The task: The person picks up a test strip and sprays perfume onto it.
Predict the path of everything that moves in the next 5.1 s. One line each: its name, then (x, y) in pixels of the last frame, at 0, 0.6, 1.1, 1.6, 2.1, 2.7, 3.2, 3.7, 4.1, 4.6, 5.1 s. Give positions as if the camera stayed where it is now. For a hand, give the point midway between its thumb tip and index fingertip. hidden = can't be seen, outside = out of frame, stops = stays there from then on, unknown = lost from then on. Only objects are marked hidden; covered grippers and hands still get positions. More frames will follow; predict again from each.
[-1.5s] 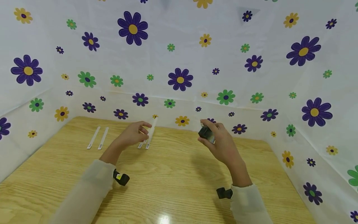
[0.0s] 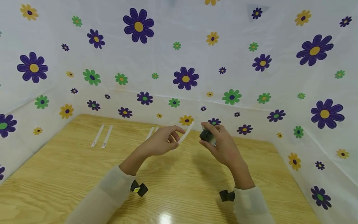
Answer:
white paper test strip: (186, 133) (189, 135) (189, 135) (189, 135) (188, 135) (187, 134) (176, 133) (167, 136) (164, 137) stops
left hand: (183, 138) (185, 139) (185, 140) (185, 140) (185, 140) (183, 139) (174, 136) (166, 138) (163, 137) stops

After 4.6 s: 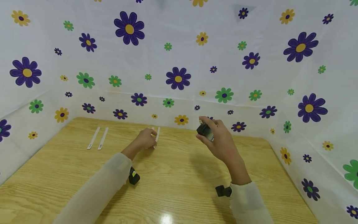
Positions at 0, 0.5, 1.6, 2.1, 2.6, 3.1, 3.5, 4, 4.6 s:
white paper test strip: (93, 138) (93, 138) (93, 138) (93, 138) (93, 138) (93, 138) (95, 136) (96, 136) (100, 132)
left hand: (158, 138) (157, 138) (137, 131) (122, 135) (104, 137) (97, 137) (97, 139) (98, 139) (102, 134)

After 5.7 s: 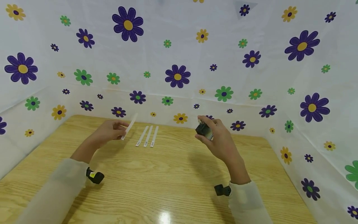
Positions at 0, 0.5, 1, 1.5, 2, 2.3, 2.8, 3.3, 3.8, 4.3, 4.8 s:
white paper test strip: (129, 126) (152, 127) (174, 129) (178, 133) (179, 135) (179, 135) (179, 135) (179, 135) (179, 135) stops
left hand: (130, 129) (151, 130) (170, 133) (175, 137) stops

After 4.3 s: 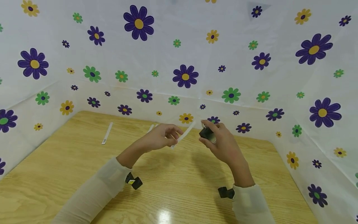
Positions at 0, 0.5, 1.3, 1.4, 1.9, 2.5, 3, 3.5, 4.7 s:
white paper test strip: (185, 133) (184, 133) (171, 135) (172, 135) (168, 135) stops
left hand: (181, 137) (180, 137) (171, 136) (171, 136) (168, 135) (169, 136) (167, 136) (161, 133) (128, 130)

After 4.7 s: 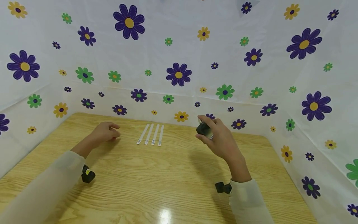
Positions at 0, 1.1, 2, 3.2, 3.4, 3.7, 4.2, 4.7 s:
white paper test strip: hidden (104, 132) (103, 132) (103, 132) (104, 132) (106, 132) (115, 128) (129, 127)
left hand: (123, 131) (107, 134) (105, 136) (104, 136) (104, 135) (106, 134) (116, 131) (129, 131)

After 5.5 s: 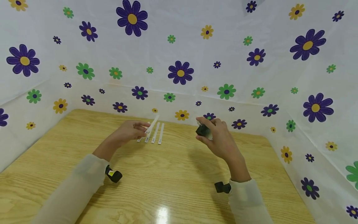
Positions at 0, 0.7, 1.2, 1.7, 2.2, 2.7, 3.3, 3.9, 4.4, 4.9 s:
white paper test strip: (152, 125) (173, 126) (179, 129) (182, 129) (185, 130) (185, 131) (185, 130) (184, 130) (183, 130) (181, 130)
left hand: (150, 129) (169, 132) (174, 136) (177, 137) (179, 138) (179, 138) (179, 138) stops

